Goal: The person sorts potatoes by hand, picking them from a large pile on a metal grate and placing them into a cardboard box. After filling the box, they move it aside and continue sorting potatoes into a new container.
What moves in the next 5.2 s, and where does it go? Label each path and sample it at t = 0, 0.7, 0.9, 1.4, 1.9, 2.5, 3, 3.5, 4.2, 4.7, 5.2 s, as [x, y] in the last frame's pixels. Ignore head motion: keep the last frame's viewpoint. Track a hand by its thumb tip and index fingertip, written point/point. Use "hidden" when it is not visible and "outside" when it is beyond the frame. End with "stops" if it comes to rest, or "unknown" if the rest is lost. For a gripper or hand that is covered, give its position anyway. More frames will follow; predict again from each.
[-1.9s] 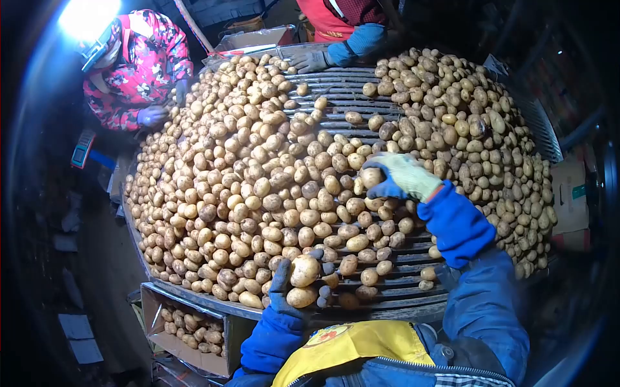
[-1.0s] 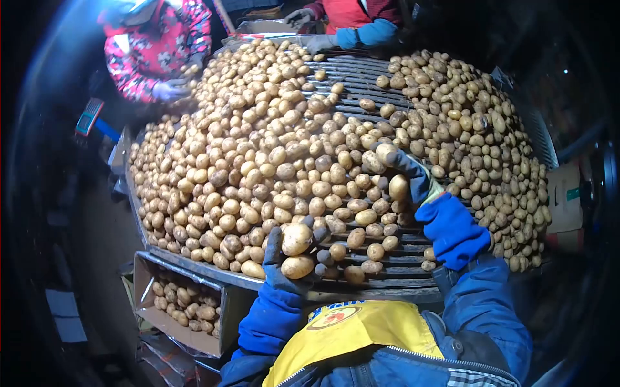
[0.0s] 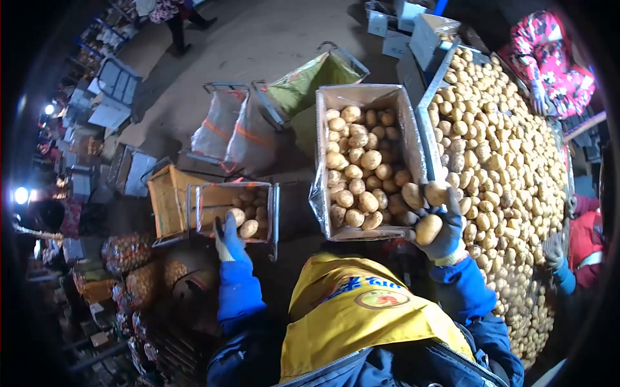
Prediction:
left hand: [228, 216]/[225, 213] [382, 178]/[380, 166] [391, 181]/[388, 172] [362, 150]/[366, 131] [328, 139]/[321, 127] [250, 167]/[239, 159] [473, 301]/[492, 293] [468, 311]/[472, 307] [472, 313]/[476, 308] [474, 313]/[478, 308] [495, 326]/[485, 338]
right hand: [452, 190]/[423, 186] [471, 224]/[463, 208] [471, 246]/[468, 229] [472, 264]/[472, 247] [455, 255]/[455, 236] [434, 247]/[437, 228] [481, 331]/[489, 328] [452, 352]/[465, 355] [513, 319]/[516, 310] [440, 353]/[445, 360] [484, 350]/[487, 345]

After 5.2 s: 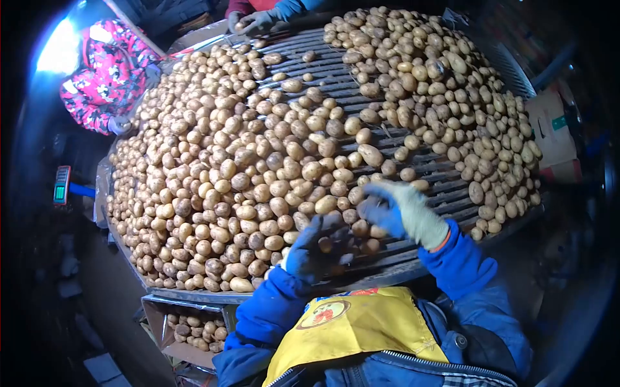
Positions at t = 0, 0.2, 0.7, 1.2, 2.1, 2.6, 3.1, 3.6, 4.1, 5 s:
oblong potato: [370, 155] [365, 154] [386, 138] hidden hidden hidden hidden hidden hidden hidden
pair of round potatoes: hidden hidden hidden hidden [351, 133] [329, 197] [192, 325] hidden hidden hidden
left hand: [313, 219]/[342, 218] [298, 221]/[319, 230] [271, 235]/[292, 242] [281, 232]/[303, 239] [286, 233]/[307, 241] [278, 241]/[301, 245] [207, 334]/[229, 326] [197, 343]/[204, 331] [200, 277]/[211, 251] [230, 255]/[239, 240]
right hand: [363, 214]/[364, 194] [365, 164]/[367, 143] [393, 116]/[377, 121] [351, 138]/[348, 117] [349, 139]/[346, 127] [329, 187]/[302, 179] [192, 321]/[170, 312] [195, 360]/[178, 347] [245, 232]/[239, 208] [292, 214]/[294, 187]

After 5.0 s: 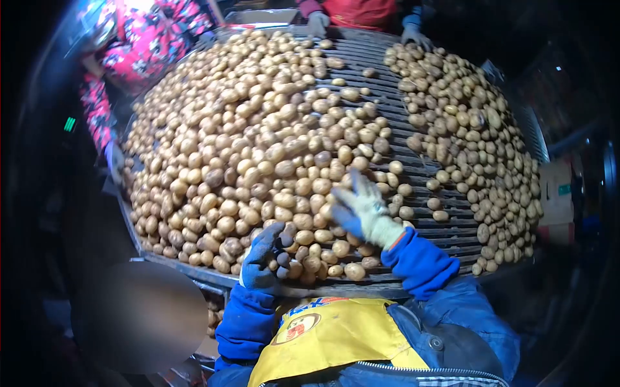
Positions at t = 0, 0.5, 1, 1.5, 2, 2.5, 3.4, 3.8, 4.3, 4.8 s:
small yellow potato: hidden hidden hidden [308, 232] [308, 225] [334, 222] [323, 221] [324, 222] [321, 226] [318, 225]
left hand: [268, 238]/[278, 226] [287, 215]/[296, 211] [287, 217]/[303, 217] [294, 217]/[310, 220] [294, 216]/[313, 213] [321, 215]/[338, 215] [311, 212]/[331, 213] [310, 212]/[332, 212] [309, 218]/[327, 216] [304, 218]/[325, 216]
right hand: [334, 213]/[340, 188] [429, 146]/[435, 135] [422, 162]/[421, 153] [421, 148]/[422, 139] [406, 138]/[410, 137] [410, 165]/[411, 156] [444, 150]/[446, 141] [439, 150]/[445, 147] [405, 146]/[409, 142] [394, 157]/[399, 153]

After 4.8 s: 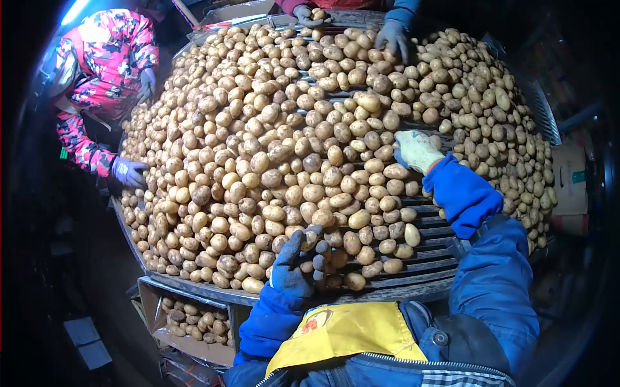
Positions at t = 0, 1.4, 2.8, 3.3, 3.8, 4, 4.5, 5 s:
small yellow potato: [309, 240] [267, 269] hidden hidden hidden hidden hidden hidden
left hand: [293, 234]/[316, 230] [242, 249]/[263, 226] [130, 312]/[136, 301] [293, 247]/[304, 272] [336, 244]/[349, 267] [346, 240]/[357, 263] [327, 238]/[341, 258] [342, 235]/[357, 257]
right hand: [393, 150]/[398, 145] [259, 292]/[241, 269] [228, 243]/[219, 228] [422, 213]/[430, 198] [451, 160]/[471, 146] [411, 195]/[427, 167] [464, 157]/[474, 144] [417, 231]/[420, 214]

